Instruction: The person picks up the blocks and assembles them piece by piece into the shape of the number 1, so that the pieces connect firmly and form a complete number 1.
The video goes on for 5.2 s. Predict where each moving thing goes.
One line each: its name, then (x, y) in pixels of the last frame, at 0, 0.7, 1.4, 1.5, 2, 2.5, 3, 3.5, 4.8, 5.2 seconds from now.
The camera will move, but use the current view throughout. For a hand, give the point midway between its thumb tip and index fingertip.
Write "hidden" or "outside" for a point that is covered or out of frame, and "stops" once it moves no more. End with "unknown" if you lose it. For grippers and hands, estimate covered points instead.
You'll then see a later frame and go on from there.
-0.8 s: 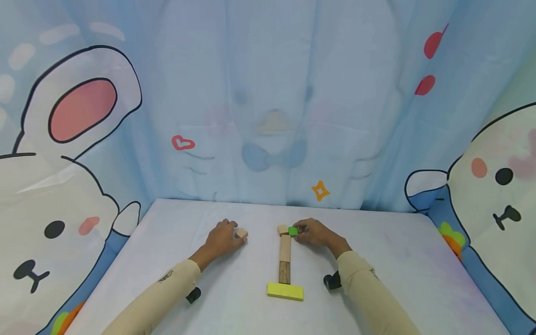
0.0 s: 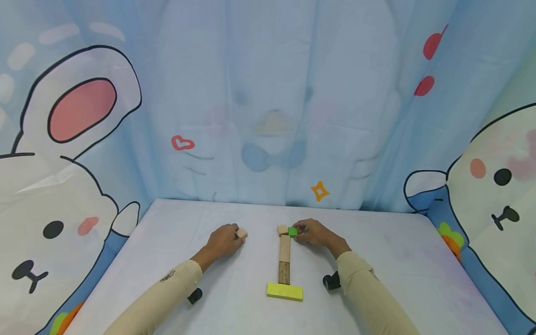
small plain wooden cube: (241, 233) (241, 233) (242, 232) (243, 232) (245, 231) (250, 233) (253, 233) (257, 233) (265, 234) (267, 232)
left hand: (256, 233) (256, 233) (258, 232) (258, 232) (260, 231) (264, 232) (268, 232) (271, 232) (280, 233) (283, 231)

